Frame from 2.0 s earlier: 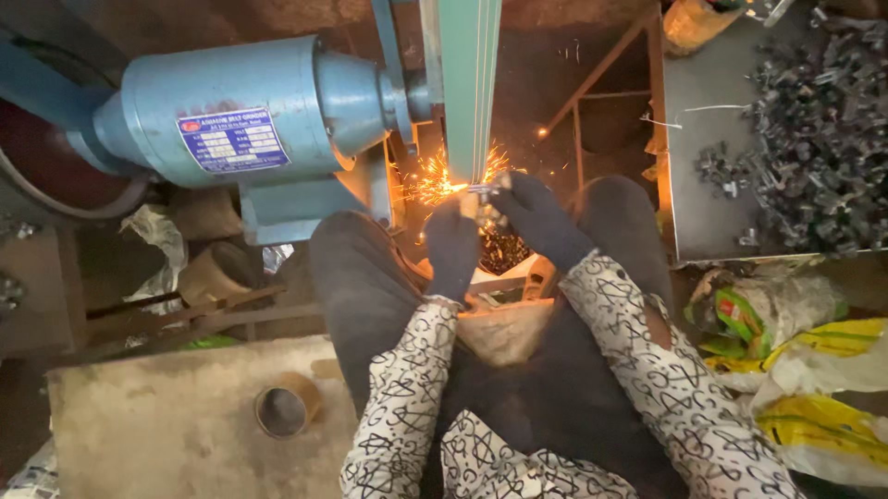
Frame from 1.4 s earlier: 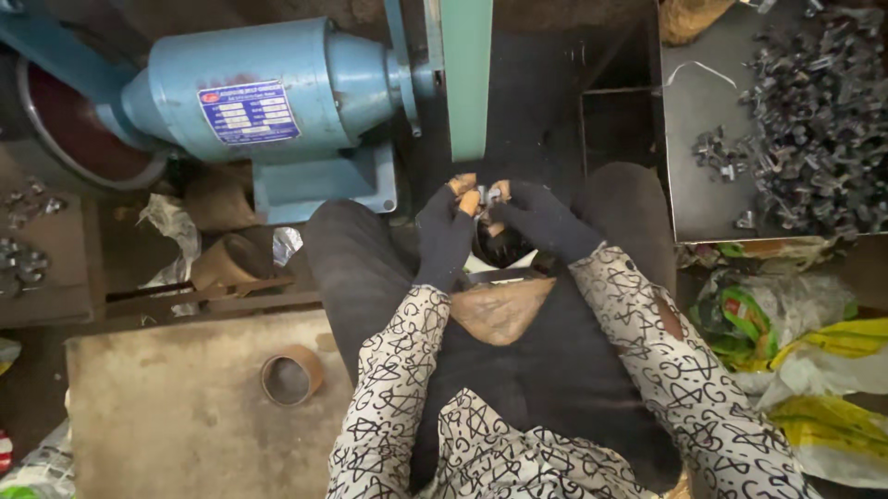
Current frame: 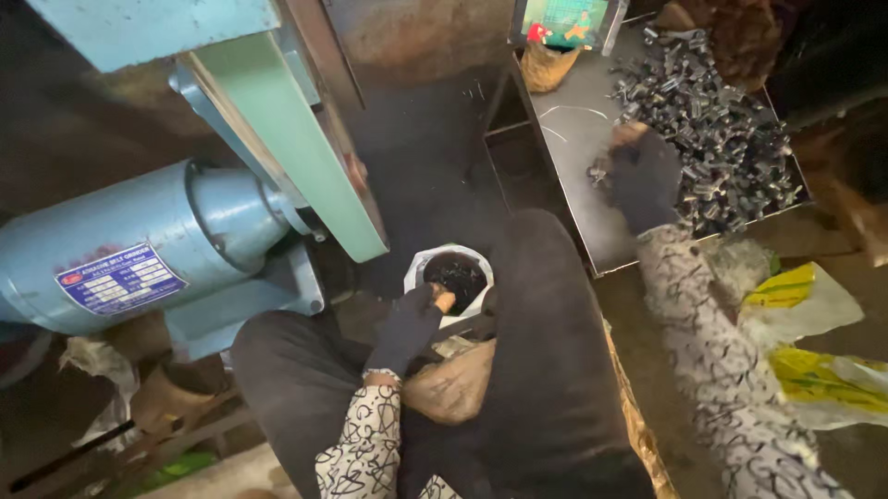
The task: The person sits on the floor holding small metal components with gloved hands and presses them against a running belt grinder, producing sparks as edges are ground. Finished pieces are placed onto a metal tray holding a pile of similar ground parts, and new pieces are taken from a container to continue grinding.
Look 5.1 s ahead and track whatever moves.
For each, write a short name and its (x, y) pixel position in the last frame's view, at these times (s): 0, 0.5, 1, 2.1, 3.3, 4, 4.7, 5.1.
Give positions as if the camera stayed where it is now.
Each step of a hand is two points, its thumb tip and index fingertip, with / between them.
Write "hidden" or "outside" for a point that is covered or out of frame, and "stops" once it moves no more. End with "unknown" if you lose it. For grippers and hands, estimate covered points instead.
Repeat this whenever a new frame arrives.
small metal T-shaped part: hidden (398, 287) (396, 260) (406, 247) (411, 245) (406, 274) (405, 243) hidden
left hand: (441, 299)/(434, 287) (386, 281)/(380, 267) (385, 270)/(391, 260) (402, 265)/(410, 269) (402, 260)/(402, 258) (392, 279)/(385, 260) (396, 263)/(395, 259) (493, 318)/(478, 283)
right hand: (614, 144)/(629, 126) (404, 300)/(407, 294) (404, 280)/(398, 282) (414, 259)/(416, 262) (422, 251)/(424, 249) (417, 287)/(409, 288) (417, 248)/(411, 243) (567, 149)/(538, 158)

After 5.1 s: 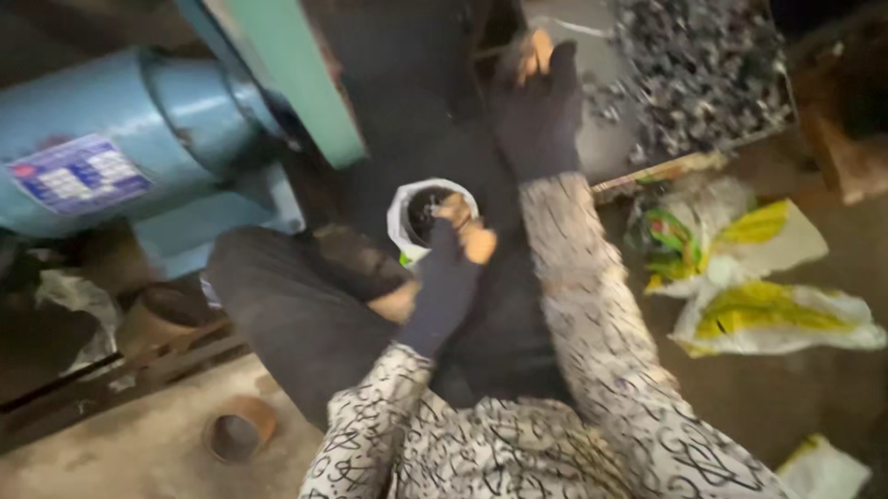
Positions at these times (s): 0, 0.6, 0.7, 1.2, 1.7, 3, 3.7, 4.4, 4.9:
small metal T-shaped part: hidden hidden hidden hidden hidden (386, 208) (381, 173) (390, 166) (408, 251)
left hand: (476, 232)/(462, 198) (495, 271)/(467, 230) (537, 302)/(508, 254) (564, 363)/(552, 309) (438, 213)/(443, 202) (368, 203)/(376, 184) (372, 184)/(377, 179) (385, 182)/(396, 194) (407, 264)/(390, 223)
right hand: (557, 52)/(526, 61) (595, 56)/(564, 44) (597, 57)/(566, 46) (609, 20)/(600, 21) (542, 77)/(552, 69) (385, 219)/(391, 220) (390, 188)/(394, 196) (397, 173)/(391, 180) (417, 254)/(403, 236)

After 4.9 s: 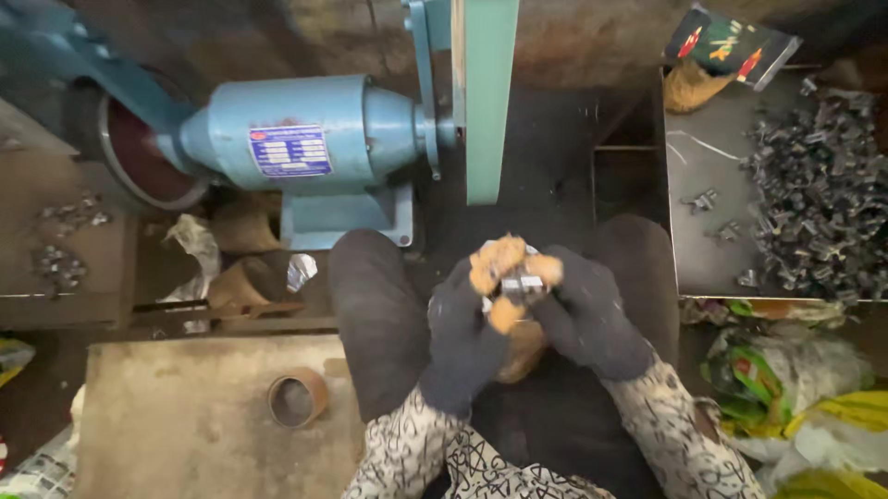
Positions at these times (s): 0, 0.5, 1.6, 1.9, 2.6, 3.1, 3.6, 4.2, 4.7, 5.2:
small metal T-shaped part: (519, 284) (546, 373) (489, 216) (505, 219) (496, 235) (493, 218) (508, 242) hidden hidden hidden
small metal T-shaped part: (701, 202) (701, 202) (701, 202) (701, 202) (701, 202) (701, 202) (701, 202) (505, 243) (484, 233) (489, 221)
left hand: (515, 295)/(513, 254) (552, 392)/(545, 339) (478, 222)/(484, 231) (493, 224)/(489, 233) (484, 235)/(483, 218) (479, 222)/(478, 231) (492, 261)/(493, 254) (482, 235)/(507, 237) (471, 238)/(477, 222) (482, 228)/(490, 222)
right hand: (525, 290)/(518, 270) (552, 388)/(540, 356) (495, 220)/(498, 217) (512, 226)/(510, 230) (503, 248)/(501, 245) (499, 226)/(496, 232) (588, 207)/(604, 191) (522, 231)/(520, 223) (478, 263)/(476, 260) (489, 234)/(492, 247)

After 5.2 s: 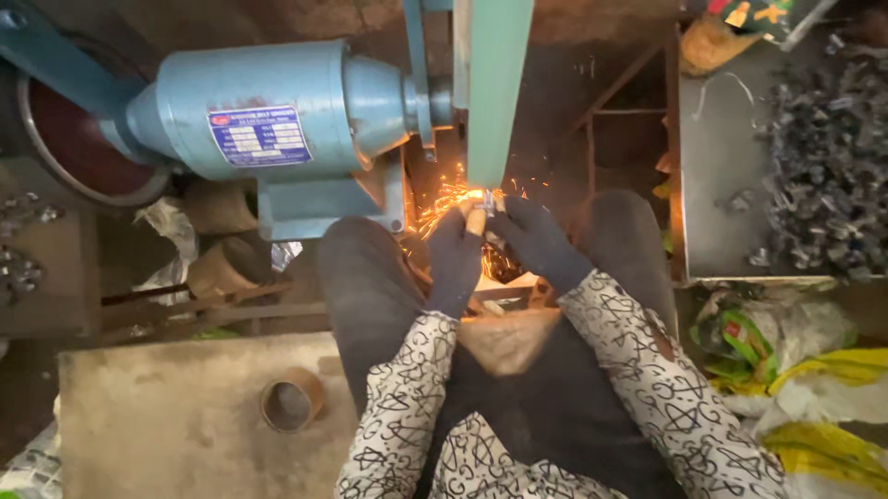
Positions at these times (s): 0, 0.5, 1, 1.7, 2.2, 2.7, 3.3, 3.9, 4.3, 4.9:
small metal T-shaped part: (487, 202) (490, 203) (500, 196) (491, 208) (503, 199) (503, 216) (492, 199) (514, 232) hidden hidden
small metal T-shaped part: (735, 201) (735, 201) (735, 201) (735, 201) (735, 201) (735, 201) (735, 201) (671, 176) (624, 157) (494, 242)
left hand: (480, 211)/(489, 203) (482, 214)/(480, 202) (486, 217)/(493, 206) (482, 216)/(488, 207) (489, 209)/(491, 207) (487, 211)/(492, 203) (477, 204)/(474, 209) (505, 255)/(500, 244) (513, 235)/(514, 230) (480, 221)/(492, 208)
right hand: (488, 216)/(490, 229) (500, 216)/(491, 208) (509, 211)/(498, 200) (503, 220)/(498, 214) (513, 207)/(508, 202) (519, 224)/(509, 199) (493, 206)/(489, 206) (657, 190)/(681, 163) (617, 169)/(613, 163) (482, 249)/(479, 256)

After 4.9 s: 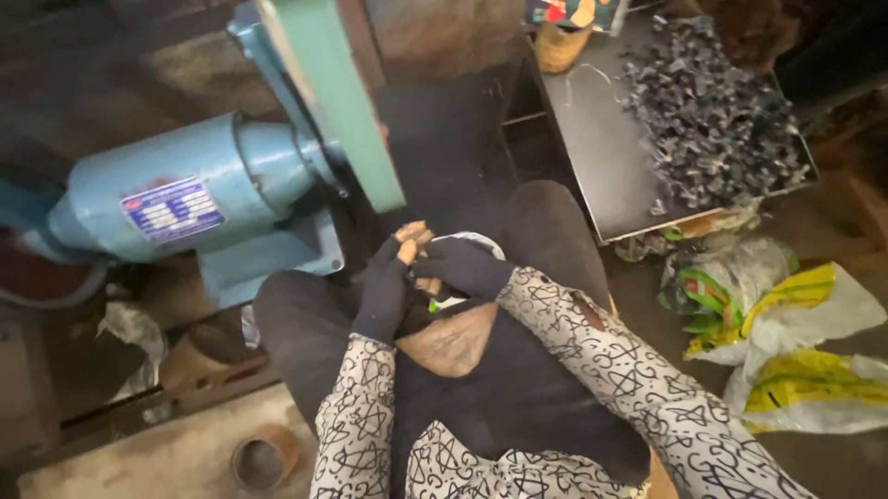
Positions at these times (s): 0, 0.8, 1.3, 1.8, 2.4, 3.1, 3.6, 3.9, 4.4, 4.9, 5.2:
small metal T-shaped part: (419, 254) (408, 222) (416, 212) (420, 234) (418, 212) (409, 233) (420, 213) (435, 219) hidden hidden hidden
pile of small metal parts: (715, 122) (715, 122) (715, 122) (715, 122) (715, 122) (715, 122) (715, 122) (715, 122) (715, 122) (715, 122) (679, 114)
left hand: (408, 240)/(418, 226) (405, 232)/(409, 226) (421, 233)/(425, 236) (408, 236)/(417, 227) (415, 229)/(416, 229) (402, 235)/(397, 225) (411, 232)/(413, 233) (417, 245)/(414, 232) (449, 281)/(441, 270) (429, 297)/(410, 286) (428, 298)/(412, 288)
right hand: (417, 265)/(418, 273) (423, 239)/(425, 245) (425, 222)/(422, 230) (424, 245)/(417, 245) (433, 220)/(436, 223) (424, 233)/(422, 241) (435, 219)/(430, 221) (456, 233)/(464, 199) (682, 142)/(711, 152) (785, 131)/(818, 108) (749, 140)/(762, 129)

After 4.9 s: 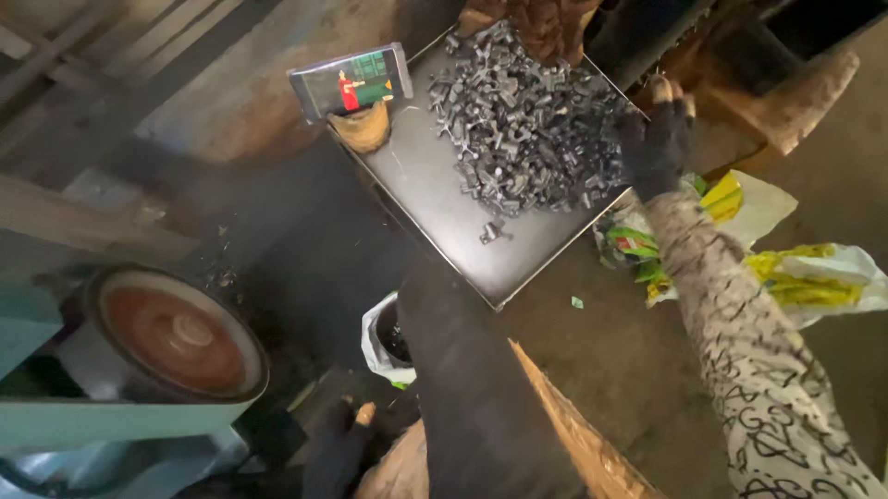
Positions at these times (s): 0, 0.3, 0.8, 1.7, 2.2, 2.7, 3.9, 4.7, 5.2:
small metal T-shaped part: hidden hidden hidden (326, 381) (318, 392) (297, 369) (303, 359) (301, 361) (316, 382)
left hand: (367, 408)/(347, 400) (369, 406)/(351, 397) (366, 412)/(346, 398) (313, 379)/(343, 359) (298, 390)/(303, 365) (296, 390)/(302, 378) (303, 382)/(308, 366) (296, 376)/(308, 369) (303, 383)/(312, 368)
right hand: (621, 115)/(641, 80) (597, 125)/(605, 109) (560, 120)/(573, 106) (338, 393)/(343, 360) (326, 407)/(326, 413) (312, 381)/(323, 378) (317, 370)/(311, 359) (312, 357)/(319, 349) (325, 383)/(303, 373)

